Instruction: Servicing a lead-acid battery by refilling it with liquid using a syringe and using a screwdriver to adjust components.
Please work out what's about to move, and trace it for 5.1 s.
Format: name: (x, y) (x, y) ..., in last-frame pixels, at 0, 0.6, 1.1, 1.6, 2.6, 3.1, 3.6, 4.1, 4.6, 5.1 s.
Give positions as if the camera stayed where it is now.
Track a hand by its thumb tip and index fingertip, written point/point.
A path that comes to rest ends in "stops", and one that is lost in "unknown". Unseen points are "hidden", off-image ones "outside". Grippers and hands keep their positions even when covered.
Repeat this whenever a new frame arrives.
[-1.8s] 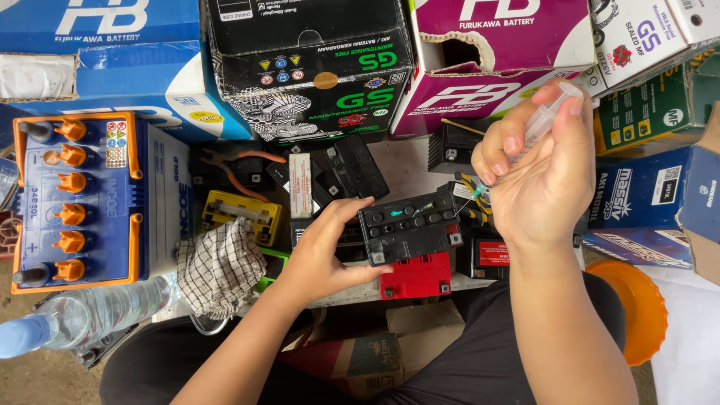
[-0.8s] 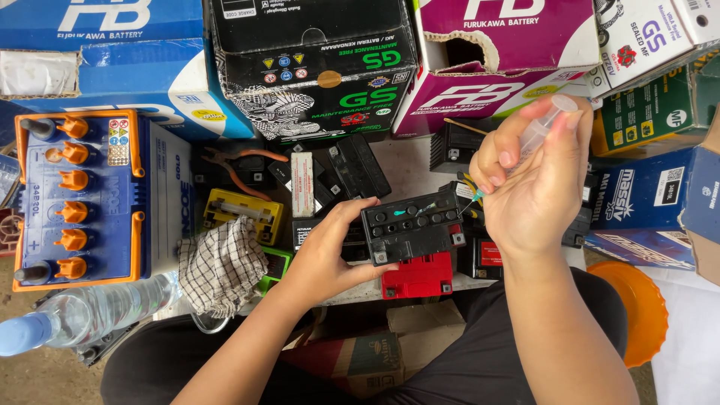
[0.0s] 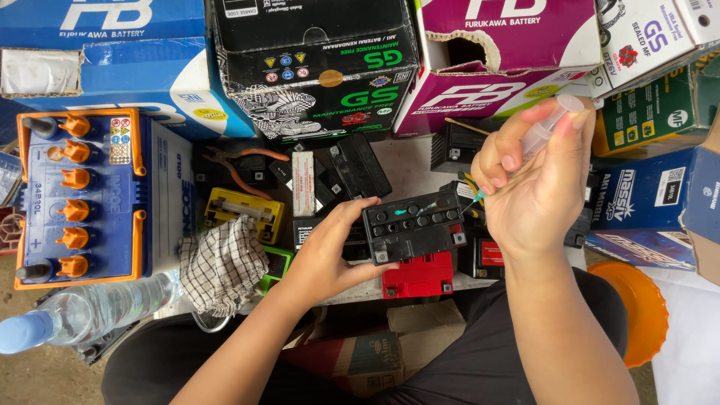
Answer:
right hand: (581, 119)/(540, 119) (581, 118)/(537, 121) (586, 120)/(538, 122) (590, 121)/(539, 125) (603, 119)/(543, 129) (603, 118)/(541, 131) (606, 118)/(541, 132) (610, 121)/(543, 133) stops

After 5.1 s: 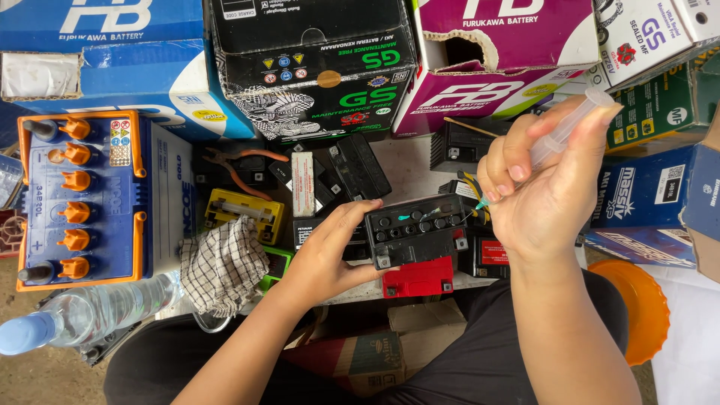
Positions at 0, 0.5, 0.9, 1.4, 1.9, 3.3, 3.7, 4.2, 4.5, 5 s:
clear plastic syringe with green needle hub: (541, 152) (543, 153) (544, 152) (545, 152) (528, 142) (542, 149) (545, 152) (548, 152) (550, 153) (554, 156)
right hand: (616, 122)/(545, 136) (622, 121)/(546, 137) (629, 122)/(549, 138) (631, 122)/(548, 137) (567, 106)/(531, 97) (615, 109)/(542, 139) (615, 113)/(545, 141) (625, 117)/(549, 146) (631, 120)/(550, 150) (643, 124)/(552, 154)

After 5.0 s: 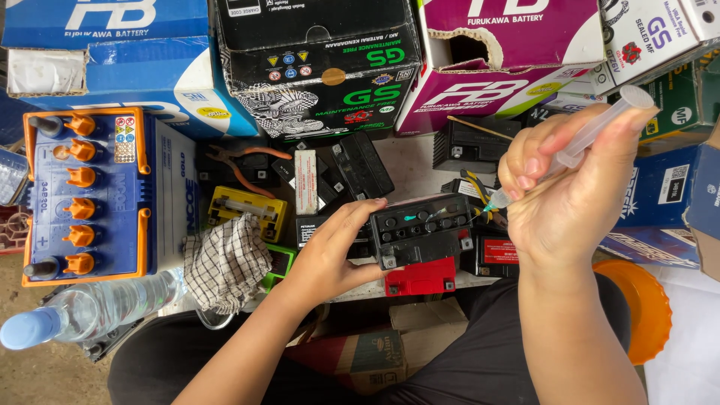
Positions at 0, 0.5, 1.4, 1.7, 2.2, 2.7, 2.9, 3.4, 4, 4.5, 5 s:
clear plastic syringe with green needle hub: (561, 156) (565, 158) (572, 159) (574, 159) (581, 161) (603, 128) (583, 129) (522, 147) (493, 153) (499, 157) (488, 158)
right hand: (654, 125)/(560, 155) (659, 124)/(565, 157) (673, 128)/(568, 164) (674, 129)/(568, 165) (693, 134)/(572, 160) (611, 113)/(679, 19) (574, 131)/(657, 33) (480, 148)/(659, 69) (455, 162)/(578, 92) (465, 165)/(591, 104) (453, 167)/(590, 93)

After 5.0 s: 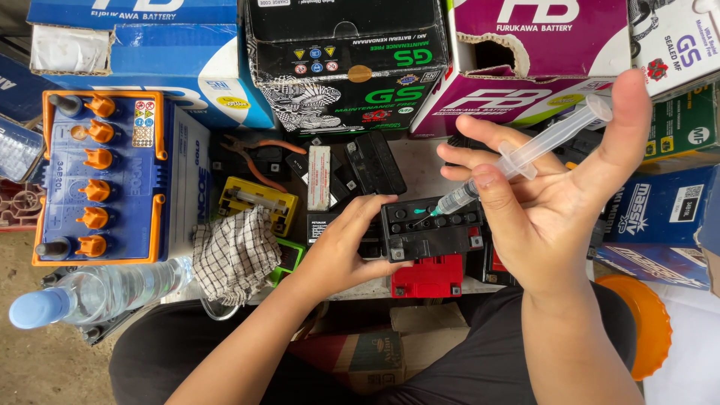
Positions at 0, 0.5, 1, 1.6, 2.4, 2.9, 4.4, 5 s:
clear plastic syringe with green needle hub: (516, 162) (505, 167) (506, 171) (505, 174) (501, 175) (498, 178) (482, 185) (480, 186)
right hand: (477, 169)/(631, 103) (469, 179)/(603, 106) (468, 184)/(573, 125) (467, 186)/(572, 135) (469, 187)/(563, 144) (470, 187)/(557, 146) (463, 186)/(535, 148) (462, 188)/(526, 153)

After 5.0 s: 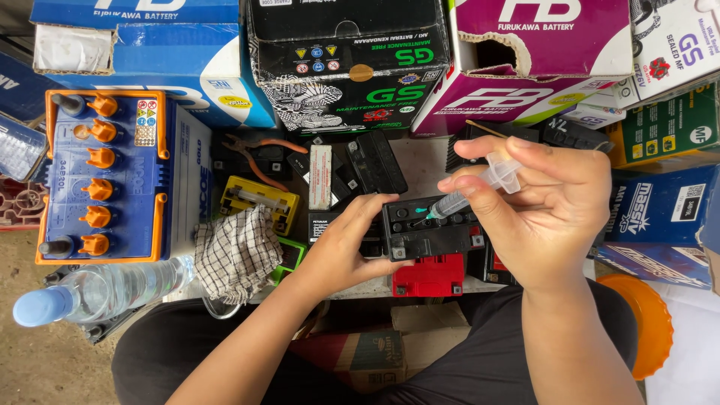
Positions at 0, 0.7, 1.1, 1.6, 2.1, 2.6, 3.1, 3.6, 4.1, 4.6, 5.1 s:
clear plastic syringe with green needle hub: (481, 185) (523, 178) (543, 172) (517, 172) (499, 177) (503, 185) (505, 189) (513, 188) (518, 189) (517, 197) (518, 200)
right hand: (464, 187)/(528, 152) (525, 167)/(567, 111) (610, 151)/(596, 89) (570, 155)/(548, 121) (542, 165)/(511, 151) (553, 179)/(518, 165) (554, 182)/(515, 172) (573, 177)/(520, 171) (591, 180)/(527, 174) (590, 192)/(522, 187) (594, 195)/(511, 198)

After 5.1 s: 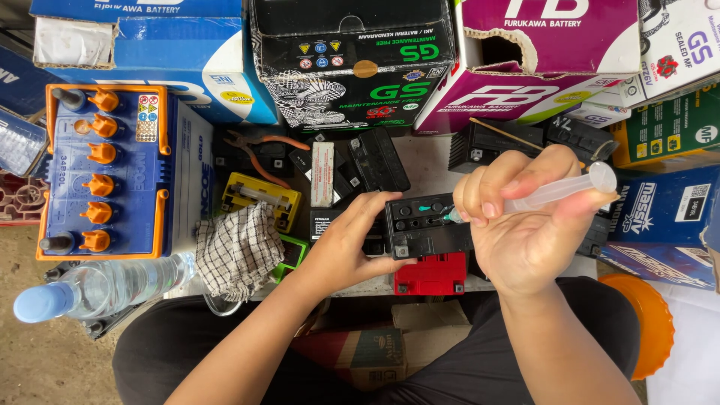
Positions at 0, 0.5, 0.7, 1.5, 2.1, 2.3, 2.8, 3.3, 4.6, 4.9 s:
clear plastic syringe with green needle hub: (525, 200) (532, 193) (606, 206) (551, 207) (544, 208) (542, 208) (524, 210) (559, 196) (503, 191) (486, 189)
right hand: (604, 196)/(518, 198) (602, 190)/(525, 182) outside/(610, 201) (695, 210)/(559, 222) (654, 190)/(553, 222) (631, 187)/(554, 217) (591, 185)/(561, 196) (667, 177)/(597, 170) (534, 189)/(532, 161) (509, 187)/(490, 167)

